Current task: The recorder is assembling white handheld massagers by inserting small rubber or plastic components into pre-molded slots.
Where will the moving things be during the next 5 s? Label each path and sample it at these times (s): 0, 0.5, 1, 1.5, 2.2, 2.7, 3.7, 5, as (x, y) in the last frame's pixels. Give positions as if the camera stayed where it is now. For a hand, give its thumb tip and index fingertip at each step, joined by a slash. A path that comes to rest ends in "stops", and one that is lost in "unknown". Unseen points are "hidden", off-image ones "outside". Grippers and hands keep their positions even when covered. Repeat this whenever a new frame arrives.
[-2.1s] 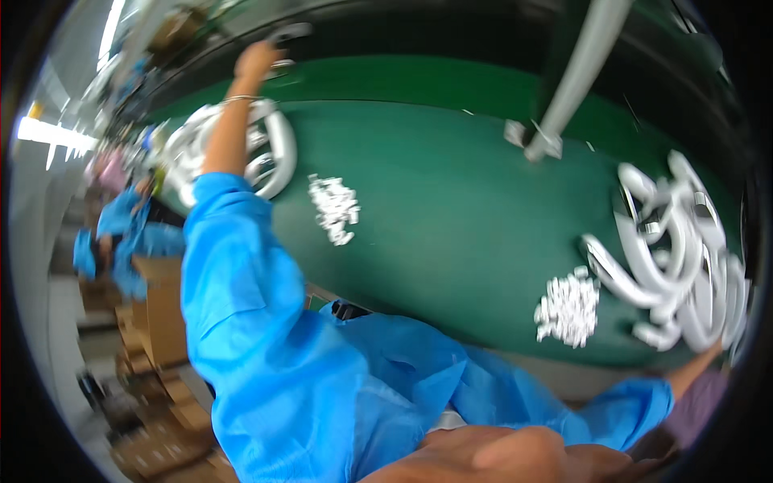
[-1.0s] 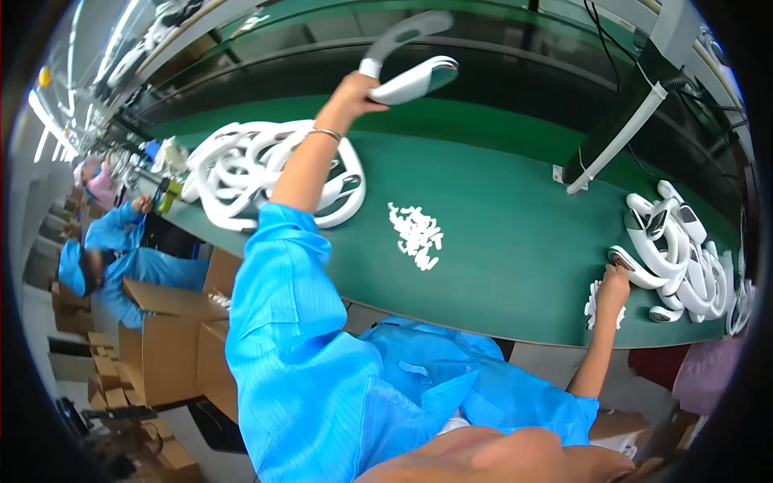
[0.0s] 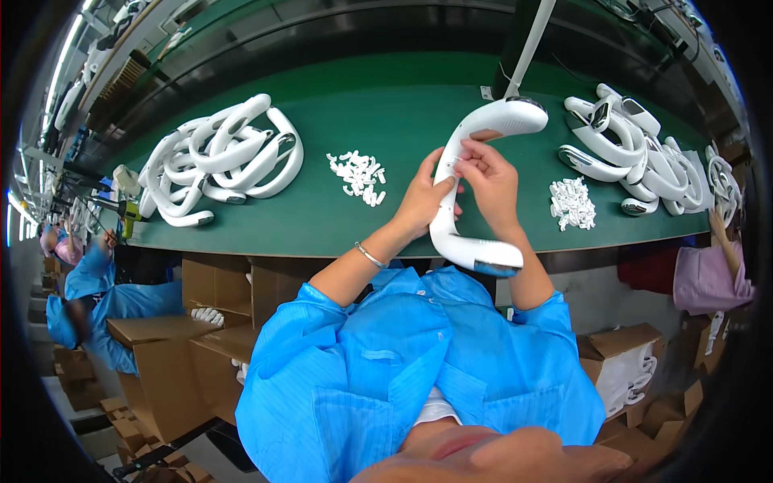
white U-shaped massager: (447, 187) (449, 193) (454, 194) (458, 196) (452, 200) (449, 197) (449, 202) (359, 210)
small white insert: (460, 158) (454, 180) (458, 192) (464, 200) (455, 196) (451, 202) (448, 209) hidden
left hand: (454, 180)/(450, 160) (456, 186)/(456, 162) (449, 188)/(459, 170) (456, 200)/(463, 179) (440, 189)/(461, 183) (436, 196)/(452, 182) (441, 213)/(447, 188) (360, 215)/(370, 208)
right hand: (461, 162)/(459, 151) (462, 194)/(457, 181) (467, 191)/(469, 181) (464, 200)/(477, 170) (469, 207)/(463, 194) (450, 211)/(453, 210) (452, 215)/(453, 201) (392, 207)/(387, 196)

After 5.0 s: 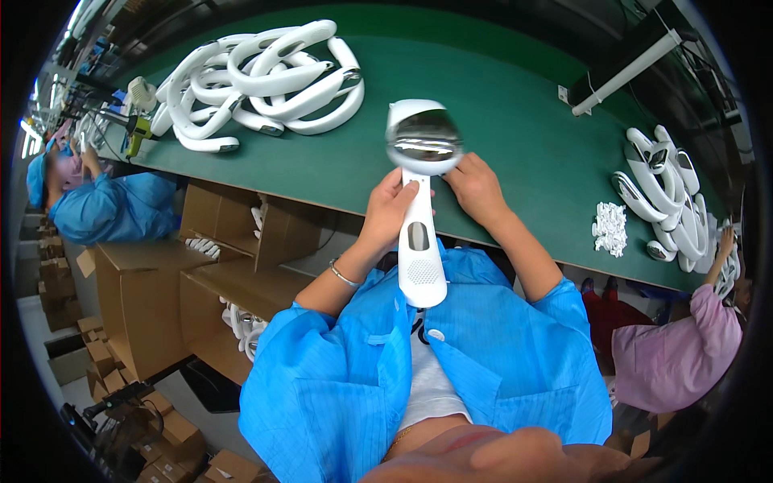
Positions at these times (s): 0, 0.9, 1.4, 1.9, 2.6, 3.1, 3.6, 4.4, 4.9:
white U-shaped massager: (417, 175) (500, 164) (510, 169) (511, 181) (719, 216) (700, 223) hidden hidden hidden
white U-shaped massager: (248, 82) (248, 82) (248, 82) (248, 82) (248, 82) (248, 82) (248, 82) (252, 78) (314, 20)
pile of small white inserts: (422, 135) (422, 135) (422, 135) (422, 135) (422, 135) (422, 135) (435, 115) (443, 131) (443, 131)
left hand: (418, 181)/(427, 175) (491, 200)/(492, 172) (494, 196)/(497, 175) (496, 196)/(501, 183) (571, 154)/(574, 135) (394, 121)/(378, 109) (453, 127)/(437, 103) (245, 59)/(239, 59) (300, 11)/(307, 9)
right hand: (448, 179)/(445, 167) (504, 193)/(500, 185) (505, 197)/(504, 194) (509, 204)/(510, 191) (706, 234)/(708, 229) (704, 251)/(703, 248) (704, 225)/(705, 216) (446, 108)/(442, 100) (482, 87)/(477, 82)

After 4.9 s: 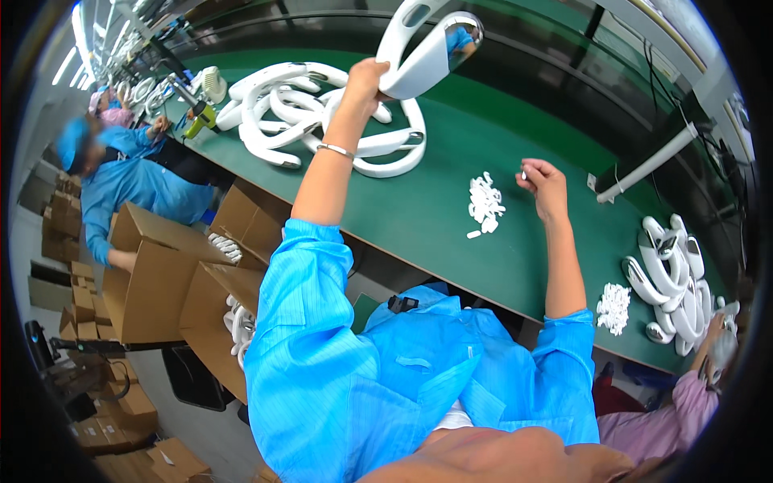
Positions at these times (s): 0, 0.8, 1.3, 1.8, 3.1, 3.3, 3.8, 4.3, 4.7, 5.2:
white U-shaped massager: (399, 75) (518, 212) (514, 234) (526, 239) (551, 261) (544, 257) (560, 272) (572, 282) (572, 291) (573, 284)
small white insert: (524, 176) (543, 204) hidden hidden hidden hidden hidden hidden hidden hidden
left hand: (389, 63)/(395, 63) (524, 215)/(525, 189) (511, 226)/(521, 226) (515, 255)/(524, 220) (531, 280)/(537, 247) (531, 270)/(536, 241) (560, 283)/(566, 266) (563, 308)/(568, 293) (563, 307)/(571, 283) (562, 315)/(573, 293)
right hand: (525, 168)/(522, 163) (550, 209)/(545, 199) (526, 246)/(523, 245) (529, 260)/(532, 247) (540, 282)/(550, 259) (528, 280)/(523, 270) (567, 295)/(576, 280) (601, 334)/(609, 330) (600, 324)/(606, 323) (600, 324)/(606, 317)

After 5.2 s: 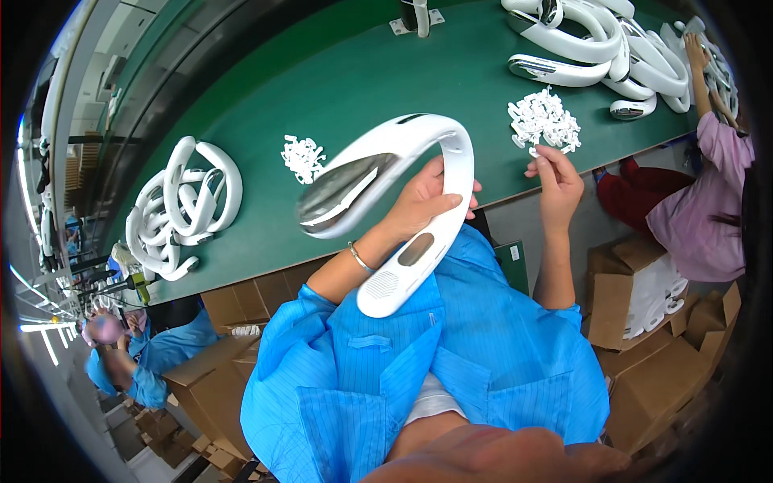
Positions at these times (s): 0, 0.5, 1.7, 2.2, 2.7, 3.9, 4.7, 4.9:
white U-shaped massager: (444, 157) (423, 163) (422, 169) (416, 172) (415, 168) (407, 178) (367, 171) (370, 178)
small white insert: (534, 152) (482, 164) (425, 161) (421, 172) hidden hidden hidden hidden
left hand: (463, 198)/(465, 157) (442, 215)/(460, 175) (430, 179)/(427, 154) (414, 175)/(420, 155) (409, 165)/(417, 146) (390, 178)/(406, 148) (361, 175)/(365, 146) (371, 176)/(372, 148)
right hand: (539, 159)/(538, 146) (480, 171)/(476, 161) (436, 163)/(430, 159) (424, 180)/(425, 167) (432, 170)/(432, 157) (394, 224)/(416, 220) (367, 232)/(387, 217) (366, 225)/(380, 215)

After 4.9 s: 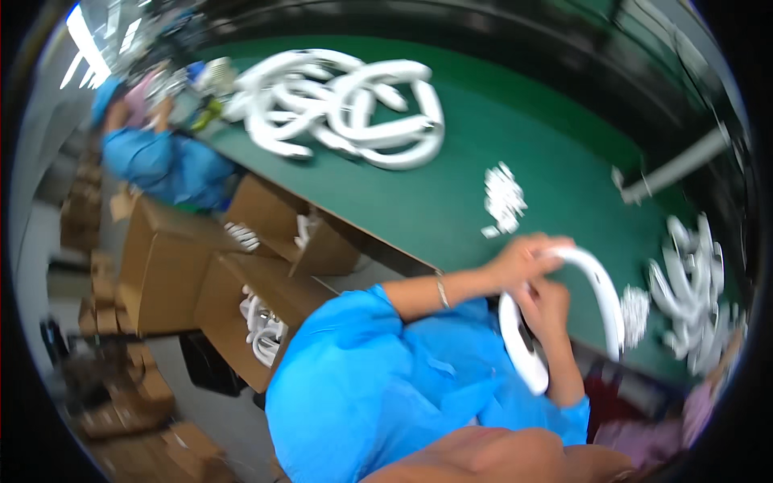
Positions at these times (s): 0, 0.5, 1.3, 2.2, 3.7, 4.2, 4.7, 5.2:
white U-shaped massager: (550, 260) (486, 194) (457, 178) (496, 248) (556, 242) (561, 243) stops
left hand: (556, 261)/(569, 244) (482, 181)/(494, 181) (442, 163)/(464, 166) (503, 247)/(513, 228) (532, 263)/(540, 234) (528, 273)/(539, 249) (532, 269)/(541, 247) (534, 269)/(542, 246)
right hand: (514, 286)/(524, 286) (560, 251)/(554, 241) (548, 170)/(545, 163) (509, 267)/(507, 260) (535, 275)/(538, 264) (535, 273)/(535, 265) (538, 270)/(544, 266) (541, 272)/(544, 265)

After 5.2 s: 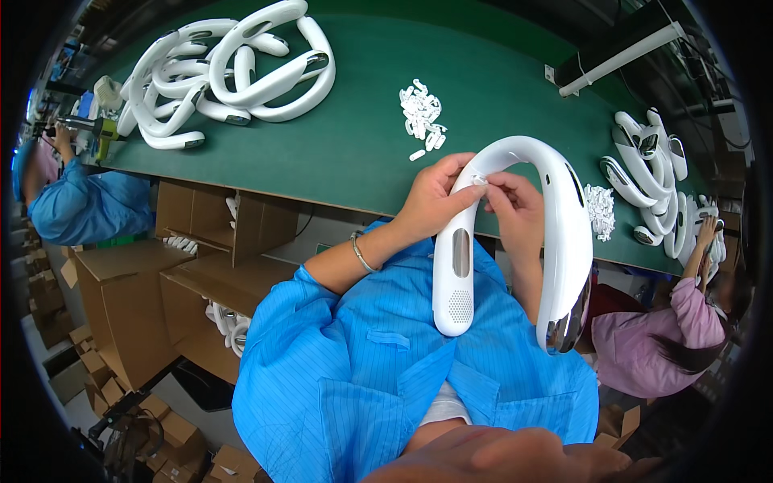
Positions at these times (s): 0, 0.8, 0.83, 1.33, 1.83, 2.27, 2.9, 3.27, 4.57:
white U-shaped massager: (507, 152) (507, 151) (505, 149) (504, 154) (501, 159) (562, 169) hidden hidden hidden
white U-shaped massager: (222, 91) (222, 91) (222, 91) (222, 91) (222, 91) (222, 91) (222, 91) (213, 102) (417, 97)
left hand: (480, 187)/(483, 160) (478, 183)/(482, 159) (478, 182)/(481, 158) (481, 183)/(485, 162) (487, 173)/(490, 157) (571, 162)/(571, 145) (316, 84)/(312, 69) (315, 101)/(306, 96) (417, 74)/(420, 69)
right hand: (488, 189)/(490, 180) (490, 195)/(499, 173) (488, 193)/(498, 169) (501, 189)/(507, 167) (515, 194)/(504, 172) (567, 214)/(560, 188) (681, 243)/(682, 247) (616, 158)/(618, 145) (473, 101)/(465, 96)

